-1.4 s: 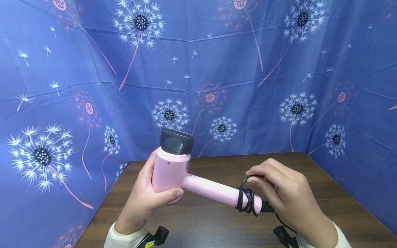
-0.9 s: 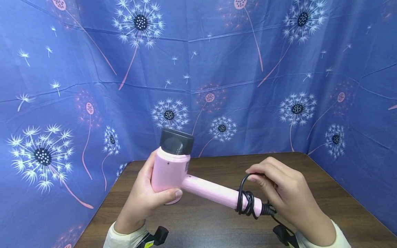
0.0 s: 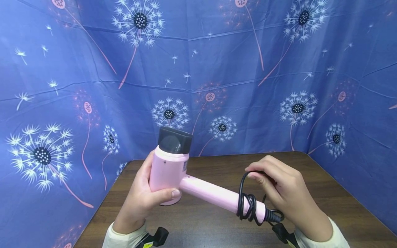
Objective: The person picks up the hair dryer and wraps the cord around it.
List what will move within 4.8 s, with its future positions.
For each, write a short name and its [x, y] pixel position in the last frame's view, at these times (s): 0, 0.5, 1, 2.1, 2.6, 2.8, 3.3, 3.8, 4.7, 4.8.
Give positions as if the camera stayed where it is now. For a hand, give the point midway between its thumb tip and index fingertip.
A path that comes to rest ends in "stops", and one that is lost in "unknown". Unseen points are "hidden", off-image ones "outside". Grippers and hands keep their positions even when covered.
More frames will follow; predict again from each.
pink hair dryer with black cord: [186, 182] [184, 181] [181, 177] [176, 169] [172, 165] [171, 164] [170, 162] stops
left hand: [178, 172] [175, 170] [172, 167] [163, 161] [161, 158] [160, 157] [158, 156] stops
right hand: [252, 175] [250, 174] [240, 177] [238, 185] [232, 186] [232, 186] [229, 188] [227, 196] [227, 207] [227, 208]

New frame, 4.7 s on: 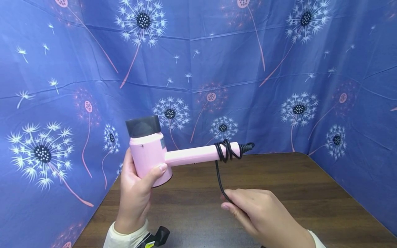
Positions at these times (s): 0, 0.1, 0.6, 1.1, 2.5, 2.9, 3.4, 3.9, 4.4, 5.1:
pink hair dryer with black cord: [169, 159] [169, 159] [171, 159] [170, 158] [179, 164] [185, 167] [188, 171] [190, 173] [191, 178] [192, 181]
left hand: [158, 154] [158, 154] [159, 153] [158, 152] [168, 156] [173, 159] [177, 162] [180, 164] [182, 167] [182, 170]
right hand: [229, 208] [229, 209] [231, 212] [232, 213] [250, 205] [253, 197] [258, 187] [260, 179] [261, 173] [258, 171]

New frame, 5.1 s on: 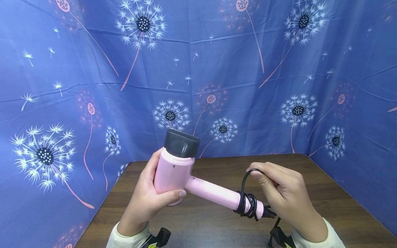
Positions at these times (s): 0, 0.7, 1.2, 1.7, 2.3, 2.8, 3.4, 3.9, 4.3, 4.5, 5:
pink hair dryer with black cord: [191, 183] [190, 184] [189, 185] [188, 185] [187, 183] [186, 180] [183, 175] [178, 168] [173, 164] stops
left hand: [181, 171] [180, 172] [179, 174] [178, 173] [175, 171] [173, 167] [170, 164] [164, 160] [159, 158] stops
right hand: [255, 173] [252, 175] [250, 176] [248, 177] [244, 178] [239, 181] [242, 194] [233, 191] [229, 193] [230, 198] [230, 206]

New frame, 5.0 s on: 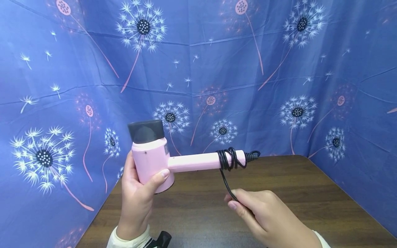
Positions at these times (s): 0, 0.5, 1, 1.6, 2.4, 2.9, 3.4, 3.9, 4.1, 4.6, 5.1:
pink hair dryer with black cord: [172, 164] [174, 164] [176, 165] [182, 169] [189, 177] [190, 181] [190, 184] [188, 186] [187, 185] [182, 179] [180, 175]
left hand: [159, 158] [162, 158] [164, 158] [171, 161] [179, 165] [182, 169] [180, 172] [178, 173] [176, 172] [170, 167] [168, 165]
right hand: [233, 207] [235, 209] [241, 208] [248, 197] [258, 183] [256, 179] [255, 178] [253, 176] [250, 177] [236, 187] [235, 196]

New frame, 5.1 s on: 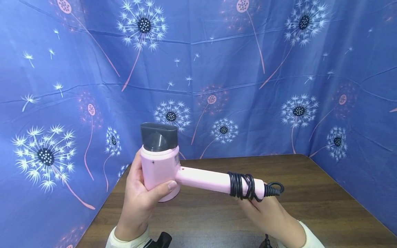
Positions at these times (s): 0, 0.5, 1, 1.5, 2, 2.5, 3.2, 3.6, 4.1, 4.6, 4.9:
pink hair dryer with black cord: [181, 174] [178, 170] [176, 168] [173, 165] [173, 164] [174, 163] [187, 172] [191, 179] [192, 186] [191, 189] [189, 190]
left hand: [168, 164] [166, 160] [163, 158] [161, 157] [160, 156] [161, 156] [176, 163] [181, 167] [182, 171] [182, 175] [178, 174]
right hand: [236, 195] [229, 196] [228, 203] [227, 208] [232, 209] [238, 207] [253, 190] [255, 187] [252, 187] [248, 187] [245, 187]

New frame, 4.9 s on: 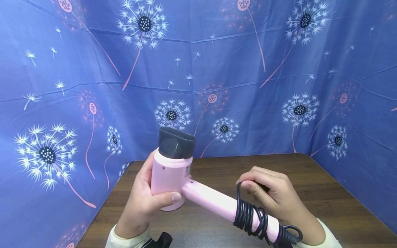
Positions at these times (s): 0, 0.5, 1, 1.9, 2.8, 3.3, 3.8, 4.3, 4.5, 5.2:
pink hair dryer with black cord: [189, 188] [183, 176] [178, 167] [192, 173] [194, 182] [193, 179] [193, 179] [193, 179] [193, 178] [200, 170]
left hand: [179, 172] [170, 163] [166, 157] [182, 163] [186, 171] [185, 166] [184, 165] [183, 166] [184, 165] [180, 163]
right hand: [245, 186] [235, 201] [225, 196] [240, 191] [240, 189] [231, 184] [227, 187] [229, 186] [229, 185] [235, 179]

